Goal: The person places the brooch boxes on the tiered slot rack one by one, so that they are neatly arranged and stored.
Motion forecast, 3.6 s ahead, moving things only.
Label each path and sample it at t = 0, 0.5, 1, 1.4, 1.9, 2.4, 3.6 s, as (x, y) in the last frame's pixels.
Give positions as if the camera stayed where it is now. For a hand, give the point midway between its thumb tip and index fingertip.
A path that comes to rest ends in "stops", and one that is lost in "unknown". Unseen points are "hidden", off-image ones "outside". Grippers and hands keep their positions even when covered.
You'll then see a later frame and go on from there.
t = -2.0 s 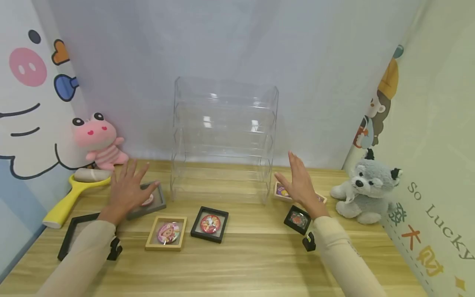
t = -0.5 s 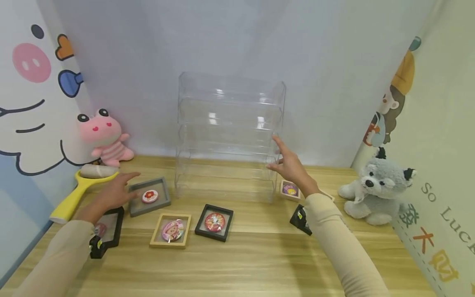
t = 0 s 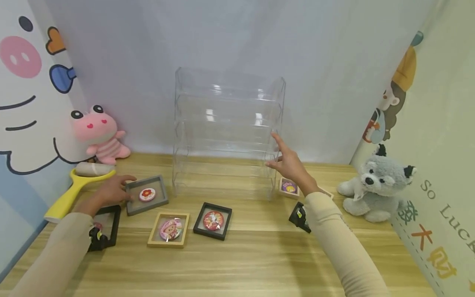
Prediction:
gray box with red flower brooch: (146, 196) (147, 196) (145, 195) (142, 190) (133, 174) (125, 140) (190, 88)
left hand: (137, 187) (135, 188) (134, 187) (131, 178) (123, 162) (112, 130) (177, 75)

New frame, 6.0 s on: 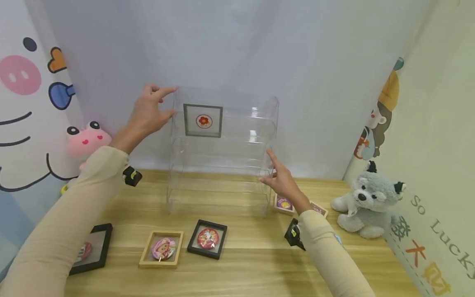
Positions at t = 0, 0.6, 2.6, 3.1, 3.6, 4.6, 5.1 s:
large black box with Christmas tree brooch: (84, 250) (84, 250) hidden hidden hidden (143, 180) (194, 157)
left hand: (175, 102) (132, 159) unknown

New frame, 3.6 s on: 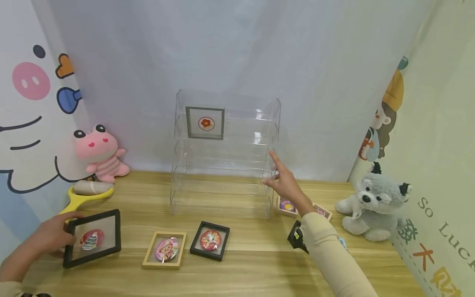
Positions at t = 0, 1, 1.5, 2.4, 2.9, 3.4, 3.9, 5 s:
large black box with Christmas tree brooch: hidden (146, 181) (196, 159) (247, 122) (253, 110) (255, 121) (257, 125) (255, 126)

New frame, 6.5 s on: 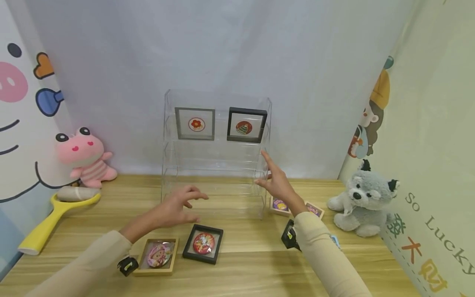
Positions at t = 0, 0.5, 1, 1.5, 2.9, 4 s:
small black box with red-orange brooch: (203, 244) (203, 244) (203, 244) (204, 244) (207, 232) (205, 224)
left hand: (205, 206) (203, 230) (203, 237) (203, 234) (205, 223) (202, 211)

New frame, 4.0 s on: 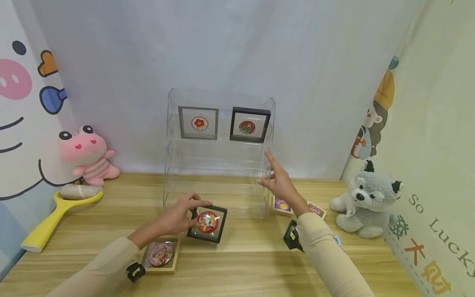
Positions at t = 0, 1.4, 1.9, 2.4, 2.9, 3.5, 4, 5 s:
small black box with red-orange brooch: (208, 224) (203, 148) (202, 142) (202, 148) (200, 149) stops
left hand: (205, 210) (199, 141) (198, 136) (201, 141) (196, 141) (193, 142) (186, 144) (165, 229)

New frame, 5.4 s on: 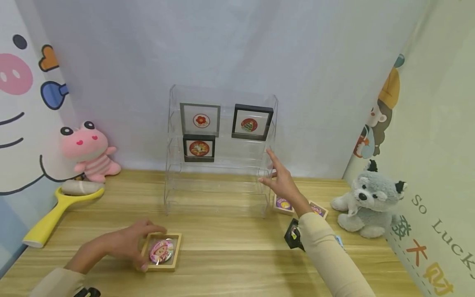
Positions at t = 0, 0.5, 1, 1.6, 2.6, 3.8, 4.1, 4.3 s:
yellow box with pink brooch: (160, 252) (160, 251) (160, 239) (162, 228) (189, 203) (247, 144) (250, 148) (250, 150)
left hand: (160, 245) (158, 244) (159, 232) (160, 220) (184, 195) (239, 139) (241, 140) (241, 142)

